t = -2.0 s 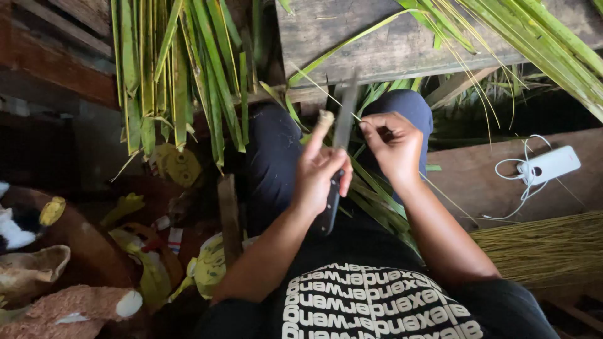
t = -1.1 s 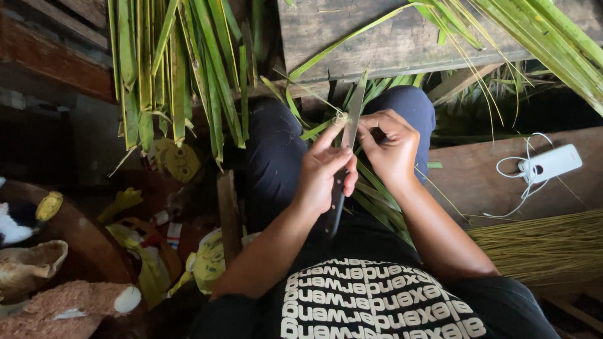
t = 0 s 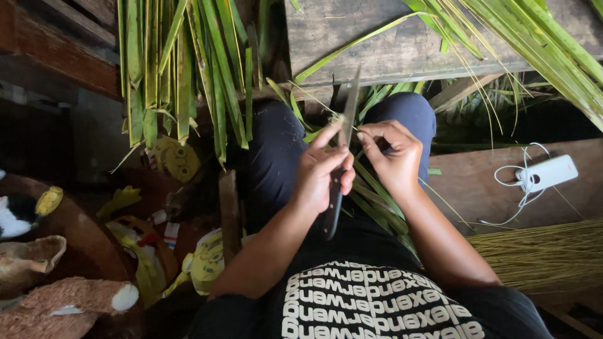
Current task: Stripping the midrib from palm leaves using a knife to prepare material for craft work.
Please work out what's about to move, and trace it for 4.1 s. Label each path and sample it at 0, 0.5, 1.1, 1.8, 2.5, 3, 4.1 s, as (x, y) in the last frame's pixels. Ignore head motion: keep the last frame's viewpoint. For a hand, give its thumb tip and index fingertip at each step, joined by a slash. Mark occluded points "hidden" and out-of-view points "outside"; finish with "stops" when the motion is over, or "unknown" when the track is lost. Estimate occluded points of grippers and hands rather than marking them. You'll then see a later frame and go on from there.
black-handled knife: (342, 151) (328, 141) (308, 133) (353, 158) (348, 160) (350, 156) (336, 147)
thin palm leaf midrib: (379, 146) (377, 149) (400, 157) (366, 134) stops
left hand: (346, 149)/(340, 118) (331, 142)/(321, 110) (311, 134)/(297, 103) (357, 159)/(347, 124) (353, 159)/(348, 124) (353, 159)/(349, 125) (339, 149)/(330, 112)
right hand: (360, 135)/(361, 134) (355, 135)/(356, 133) (372, 130)/(372, 129) (364, 140)/(365, 138) stops

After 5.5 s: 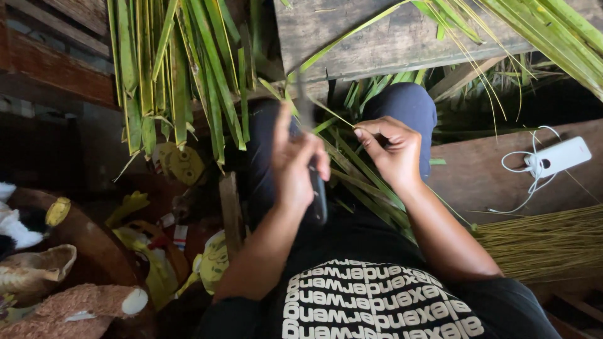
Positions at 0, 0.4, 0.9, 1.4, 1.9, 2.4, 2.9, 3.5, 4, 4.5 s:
black-handled knife: (308, 132) (324, 138) (343, 152) (340, 149) (337, 149) (342, 150) (341, 153) (310, 137) (330, 146) (344, 155)
thin palm leaf midrib: (356, 128) (338, 122) (336, 121) (336, 123) (333, 124) (324, 118) (316, 110) (313, 112) (311, 112) (305, 107)
left hand: (314, 137)/(284, 102) (328, 144)/(313, 108) (347, 156)/(337, 120) (344, 154)/(332, 117) (341, 156)/(327, 121) (347, 156)/(336, 121) (346, 153)/(336, 120) (314, 137)/(299, 107) (333, 146)/(318, 114) (348, 157)/(341, 123)

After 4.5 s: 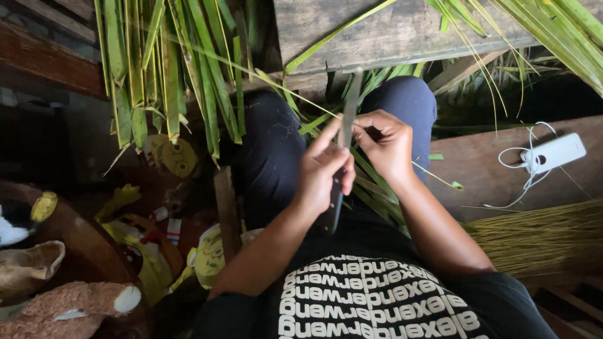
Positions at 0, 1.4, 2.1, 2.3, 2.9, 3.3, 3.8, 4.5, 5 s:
black-handled knife: (343, 149) (332, 140) (334, 141) (334, 142) (326, 137) (327, 135) (343, 145) (316, 129) (326, 139)
thin palm leaf midrib: (303, 99) (303, 99) (304, 98) (305, 100) (306, 100) (294, 94) (289, 91) (279, 87) (277, 83)
left hand: (347, 151)/(340, 117) (338, 144)/(325, 108) (341, 147)/(330, 111) (339, 144)/(328, 110) (328, 139)/(316, 106) (329, 140)/(318, 104) (347, 149)/(339, 114) (321, 134)/(307, 100) (329, 141)/(320, 109)

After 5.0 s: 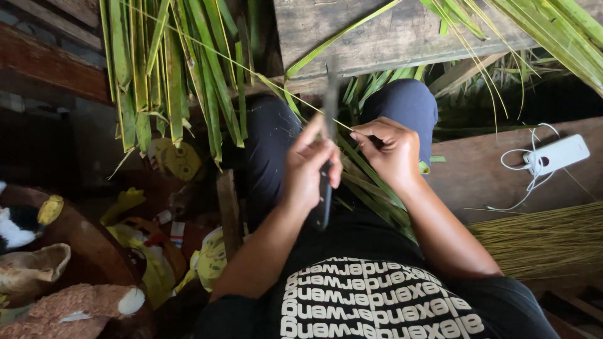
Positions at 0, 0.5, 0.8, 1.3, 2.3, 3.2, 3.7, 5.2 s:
black-handled knife: (327, 141) (330, 144) (321, 139) (331, 142) (362, 140) (364, 148) (347, 141) (340, 139)
thin palm leaf midrib: (277, 87) (282, 92) (272, 91) (275, 85) (307, 47) (289, 50) (277, 54) (279, 52)
left hand: (330, 143)/(320, 111) (334, 146)/(320, 115) (326, 142)/(313, 112) (335, 144)/(325, 112) (365, 144)/(359, 110) (366, 152)/(368, 122) (353, 143)/(349, 107) (344, 142)/(339, 109)
right hand: (357, 136)/(353, 132) (355, 136)/(352, 132) (360, 143)/(357, 139) (362, 139)/(357, 134) (383, 145)/(381, 143) (380, 141)/(375, 138) (374, 139)/(371, 135) (374, 145)/(368, 143)

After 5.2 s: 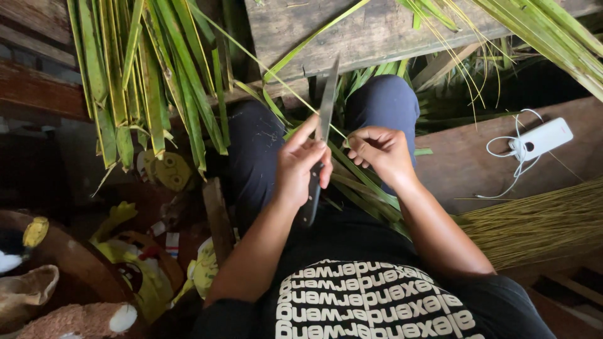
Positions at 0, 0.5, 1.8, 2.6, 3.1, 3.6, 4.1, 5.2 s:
black-handled knife: (320, 141) (314, 139) (274, 118) (349, 147) (348, 146) (335, 146) (335, 143) (326, 142)
thin palm leaf midrib: (253, 57) (254, 51) (244, 66) (449, 59) (477, 152) (466, 153) (438, 196) (452, 195)
left hand: (324, 144)/(317, 111) (318, 139)/(316, 109) (277, 123)/(240, 96) (349, 165)/(331, 117) (349, 158)/(343, 115) (336, 154)/(334, 114) (335, 155)/(317, 104) (321, 145)/(329, 116)
right hand: (356, 145)/(350, 143) (357, 146)/(351, 144) (359, 150)/(353, 147) (362, 131)/(365, 123) (358, 131)/(356, 129) (367, 135)/(366, 121) (351, 140)/(342, 133) (362, 142)/(351, 138)

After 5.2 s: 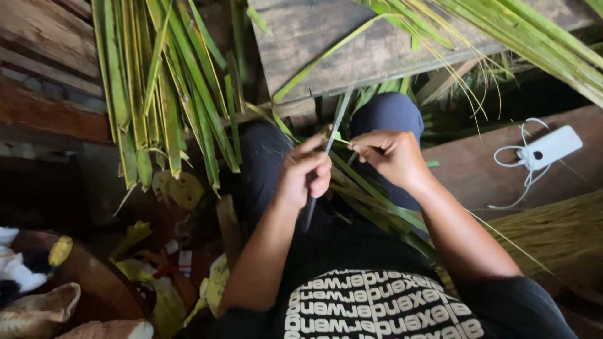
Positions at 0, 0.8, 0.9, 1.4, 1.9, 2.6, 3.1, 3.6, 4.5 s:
black-handled knife: (327, 153) (329, 145) (326, 141) (309, 133) (312, 141) (318, 147) (322, 150) (317, 150) (335, 153)
thin palm leaf midrib: (452, 200) (425, 198) (425, 198) (429, 204) (436, 200) (426, 183) (420, 183) (418, 183) (418, 189)
left hand: (322, 155)/(328, 127) (331, 150)/(315, 113) (329, 145)/(315, 112) (312, 135)/(305, 107) (313, 135)/(306, 122) (318, 154)/(303, 118) (318, 154)/(303, 122) (318, 154)/(300, 126) (333, 149)/(330, 123)
right hand: (362, 150)/(351, 147) (349, 143)/(338, 136) (347, 144)/(338, 139) (357, 146)/(349, 141) (353, 142)/(347, 138) (346, 140)/(337, 134) (348, 134)/(345, 109) (348, 132)/(342, 126) (348, 144)/(343, 146)

